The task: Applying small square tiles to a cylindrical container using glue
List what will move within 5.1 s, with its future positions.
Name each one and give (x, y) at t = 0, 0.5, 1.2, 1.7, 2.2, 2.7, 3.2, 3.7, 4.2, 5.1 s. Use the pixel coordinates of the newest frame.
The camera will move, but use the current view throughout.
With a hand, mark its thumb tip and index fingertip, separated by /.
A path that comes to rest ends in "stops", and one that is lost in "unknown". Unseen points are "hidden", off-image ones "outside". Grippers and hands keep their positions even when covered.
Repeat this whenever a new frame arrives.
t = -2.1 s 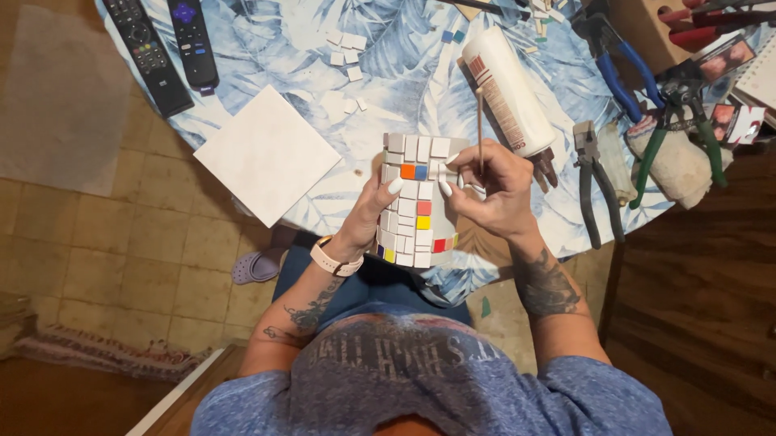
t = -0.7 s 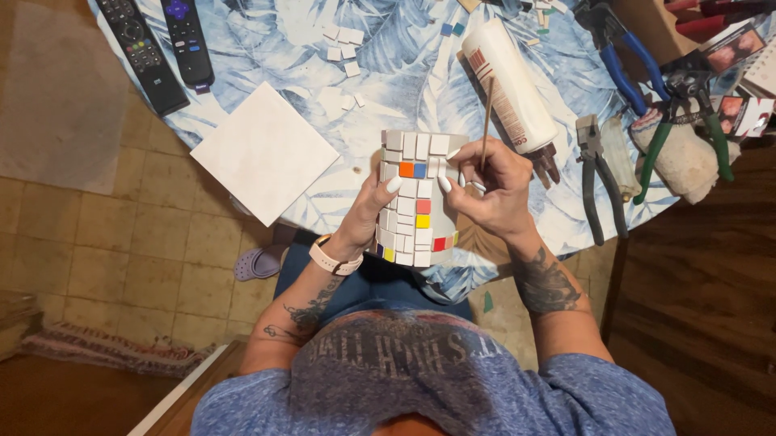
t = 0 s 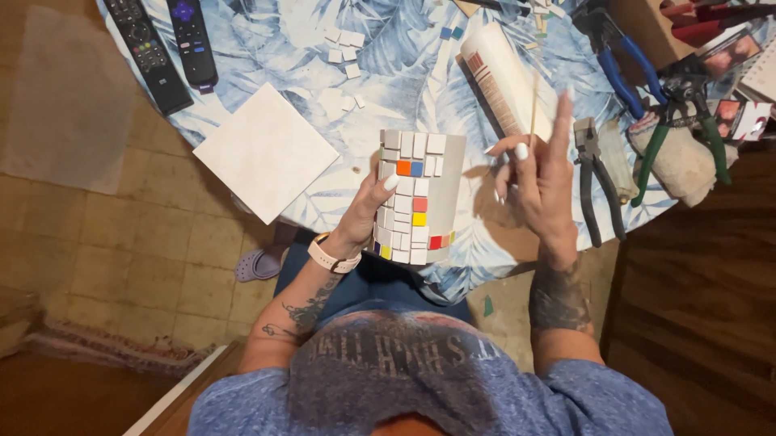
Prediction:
long wooden skewer: (535, 103) (569, 203) (604, 238) (569, 268) (506, 313) (536, 301) (570, 279) (638, 260) (630, 264) (593, 94)
left hand: (393, 175)/(409, 150) (392, 185)/(402, 154) (400, 197)/(407, 160) (398, 197)/(407, 159) (398, 197)/(402, 161) (398, 197)/(404, 159) (397, 196)/(402, 158) stops
right hand: (530, 145)/(562, 98) (566, 183)/(546, 178) (507, 197)/(489, 196) (480, 202)/(463, 201) (465, 202)/(452, 201) (467, 201)/(453, 200) (471, 199)/(455, 198) (483, 196)/(464, 198) (481, 198)/(461, 198) (555, 158)/(554, 175)

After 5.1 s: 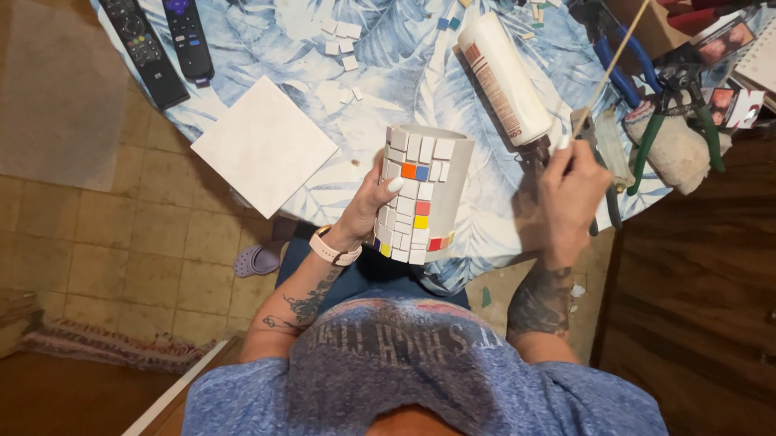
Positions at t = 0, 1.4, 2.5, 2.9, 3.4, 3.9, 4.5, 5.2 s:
long wooden skewer: (610, 69) (487, 94) stops
white glue bottle: (506, 84) (506, 77) (617, 227) (597, 226) (595, 235) (599, 235) (598, 236) (623, 170)
left hand: (400, 179)/(408, 141) (394, 170)/(399, 140) (394, 163)/(399, 134) (396, 166)/(395, 141) (395, 175)/(405, 143) stops
right hand: (560, 143)/(558, 160) (510, 124)/(540, 91) (574, 198)/(602, 130) (567, 210)/(577, 149) (497, 231)/(584, 192) (504, 234)/(572, 187) (525, 233)/(573, 185) (558, 190)/(615, 154)

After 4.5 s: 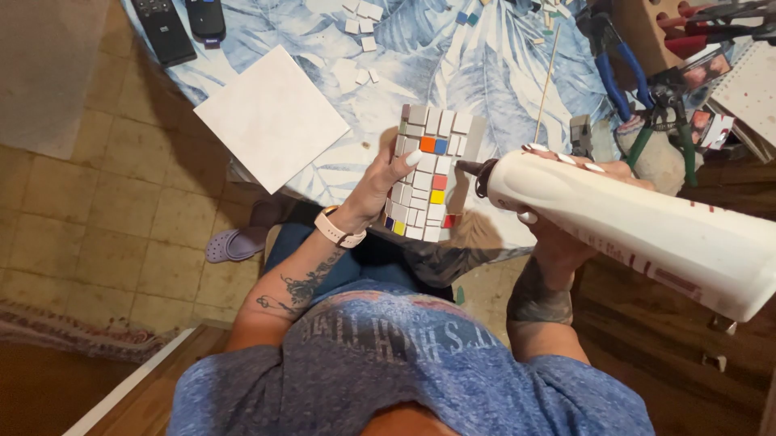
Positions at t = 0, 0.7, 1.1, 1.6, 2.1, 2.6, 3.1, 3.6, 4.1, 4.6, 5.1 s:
white glue bottle: (630, 224) (643, 168) (567, 72) (536, 87) (538, 71) (538, 71) (538, 71) (536, 92) (681, 79) (661, 223) (627, 213)
right hand: (550, 221)/(602, 177) (576, 184)/(631, 154) (538, 104)/(554, 93) (515, 73)/(536, 45) (399, 64)/(389, 54) (414, 63)/(407, 61) (377, 87)/(388, 62) (517, 117)/(561, 117) (625, 118)/(632, 82) (607, 238)/(624, 167) (505, 223)/(564, 165)

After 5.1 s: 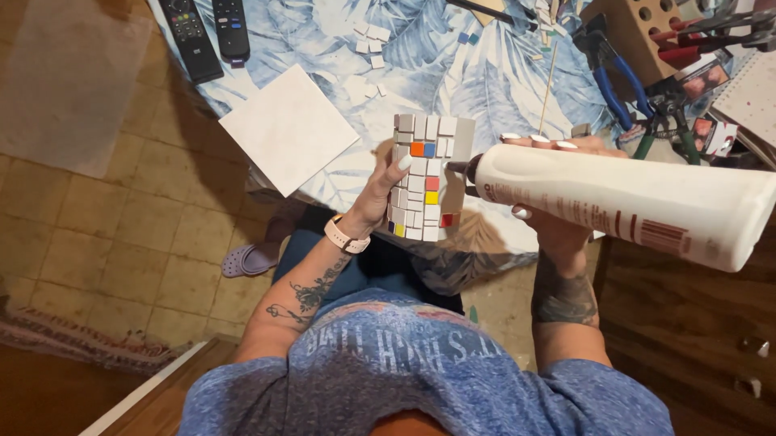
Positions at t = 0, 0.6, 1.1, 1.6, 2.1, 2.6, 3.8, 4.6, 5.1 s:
white glue bottle: (618, 200) (620, 199) (619, 200) (623, 197) (588, 64) (521, 61) stops
small white tile: (382, 90) (382, 90) (382, 90) (382, 90) (382, 90) (382, 90) (467, 111) (483, 113) (458, 171)
small white tile: (371, 91) (371, 91) (371, 91) (371, 91) (371, 91) (371, 91) (473, 106) (462, 108) (462, 108)
right hand: (506, 218)/(559, 161) (495, 217)/(554, 154) (516, 190)/(571, 136) (545, 182)/(594, 134) (582, 78)/(561, 82) (456, 55)/(439, 36) (479, 118)/(475, 106) (486, 103)/(486, 98) (461, 169)/(470, 162)

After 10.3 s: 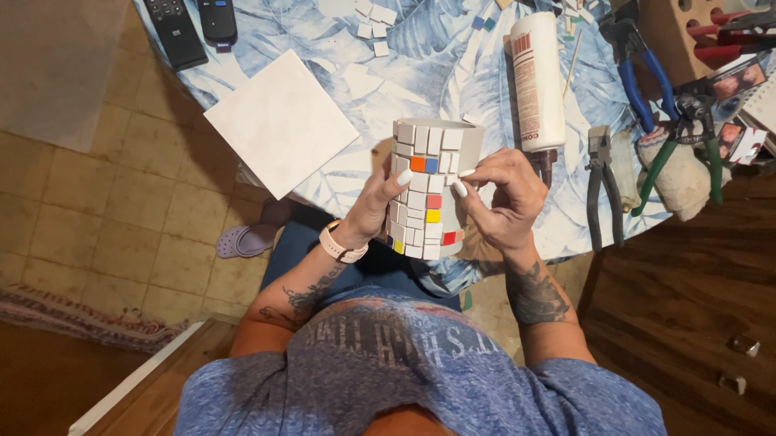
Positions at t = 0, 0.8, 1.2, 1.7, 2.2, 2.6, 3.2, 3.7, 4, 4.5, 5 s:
white glue bottle: (537, 85) (537, 85) (537, 85) (534, 87) (565, 78) (647, 248) (612, 295) (603, 296) (606, 295) (608, 294) (623, 286)
right hand: (458, 181)/(470, 175) (496, 165)/(498, 154) (465, 142)/(471, 113) (514, 123)/(520, 104) (560, 120)/(562, 109) (600, 264)/(654, 196) (535, 269)/(632, 241) (537, 270)/(610, 249) (587, 269)/(609, 246) (579, 259)/(614, 247) (622, 280)/(631, 239)

